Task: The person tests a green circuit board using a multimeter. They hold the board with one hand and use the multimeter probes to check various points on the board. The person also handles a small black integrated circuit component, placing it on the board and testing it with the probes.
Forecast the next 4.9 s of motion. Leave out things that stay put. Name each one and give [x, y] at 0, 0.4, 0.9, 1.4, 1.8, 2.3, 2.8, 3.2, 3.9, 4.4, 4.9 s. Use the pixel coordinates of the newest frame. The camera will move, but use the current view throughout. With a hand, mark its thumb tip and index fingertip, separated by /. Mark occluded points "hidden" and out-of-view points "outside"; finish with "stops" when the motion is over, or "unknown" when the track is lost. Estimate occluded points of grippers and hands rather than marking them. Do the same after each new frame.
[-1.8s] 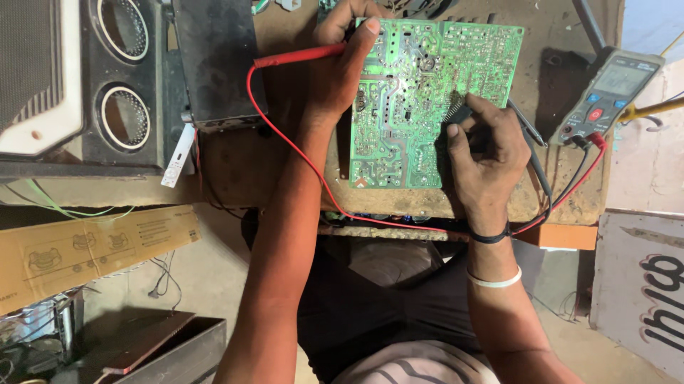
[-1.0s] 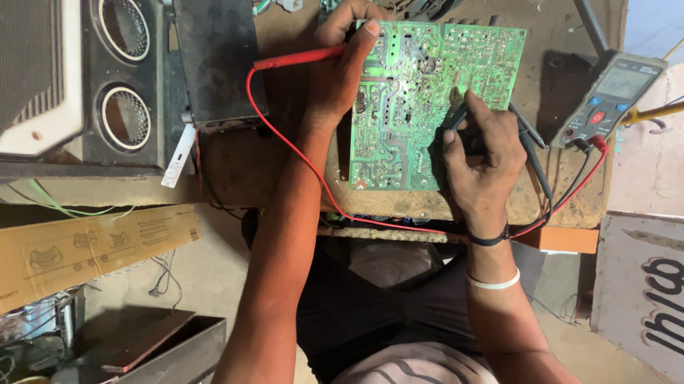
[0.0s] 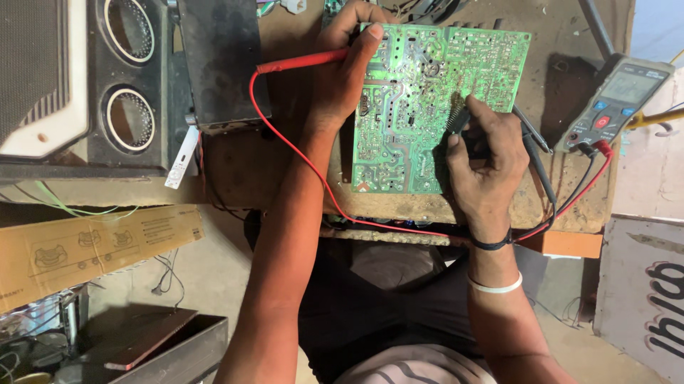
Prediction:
small black integrated circuit chip: [458, 119] [458, 121] [463, 119] [434, 147] [430, 150] [430, 144] [432, 144] stops
red multimeter probe: [305, 61] [304, 61] [301, 56] [291, 53] stops
left hand: [377, 27]/[388, 32] [377, 28]/[386, 31] [373, 27]/[383, 30] [361, 30]/[373, 32] [361, 30]/[375, 32] [363, 30]/[376, 32] [363, 27]/[376, 33] [358, 15]/[376, 32] [362, 20]/[383, 23] [360, 17]/[382, 30] [358, 18]/[377, 23]
right hand: [456, 138]/[472, 104] [460, 139]/[473, 105] [463, 137]/[480, 103] [430, 161]/[450, 128] [426, 164]/[442, 132] [427, 159]/[443, 128] [427, 157]/[445, 125] stops

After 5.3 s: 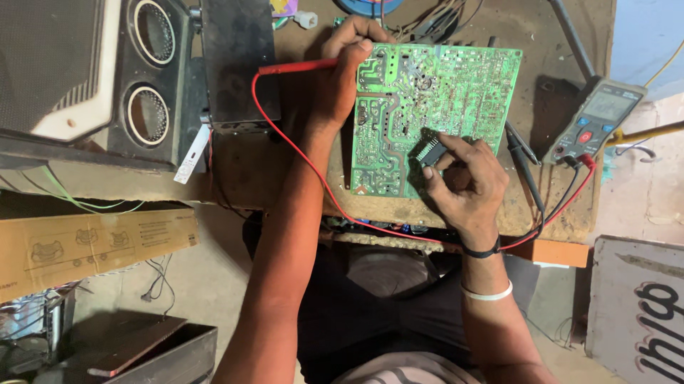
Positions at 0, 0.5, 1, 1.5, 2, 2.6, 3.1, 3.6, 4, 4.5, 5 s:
small black integrated circuit chip: [432, 153] [433, 151] [434, 150] [434, 150] [433, 150] [435, 151] [437, 152] [468, 157] [454, 157] [447, 161] [448, 160]
left hand: [365, 44]/[382, 42] [363, 45]/[383, 49] [367, 36]/[393, 41] [369, 33]/[400, 43] [366, 33]/[396, 45] stops
right hand: [426, 165]/[445, 135] [427, 164]/[446, 135] [426, 163]/[446, 135] [425, 162]/[447, 132] [426, 163]/[447, 133] [427, 163]/[448, 133] [437, 165]/[461, 138] [456, 167]/[489, 142] [443, 167]/[475, 140] [438, 169]/[464, 145] [440, 168]/[466, 143]

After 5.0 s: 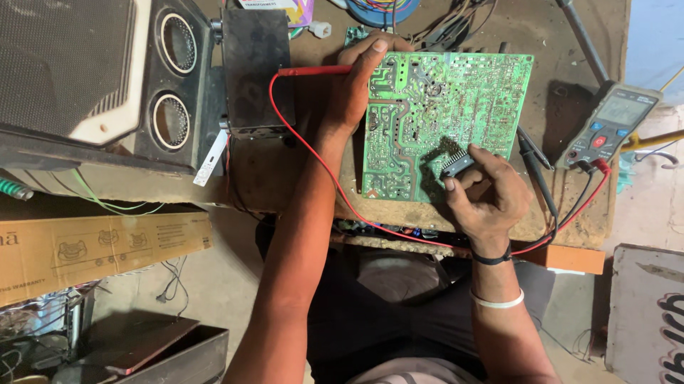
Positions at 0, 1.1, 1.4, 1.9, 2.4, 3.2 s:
small black integrated circuit chip: [458, 164] [466, 160] [501, 147] [466, 140] [463, 141] [470, 145]
right hand: [450, 172]/[476, 148] [456, 167]/[487, 143] [487, 155]/[521, 134] [458, 155]/[484, 129] [451, 159]/[477, 132] [455, 154]/[487, 137]

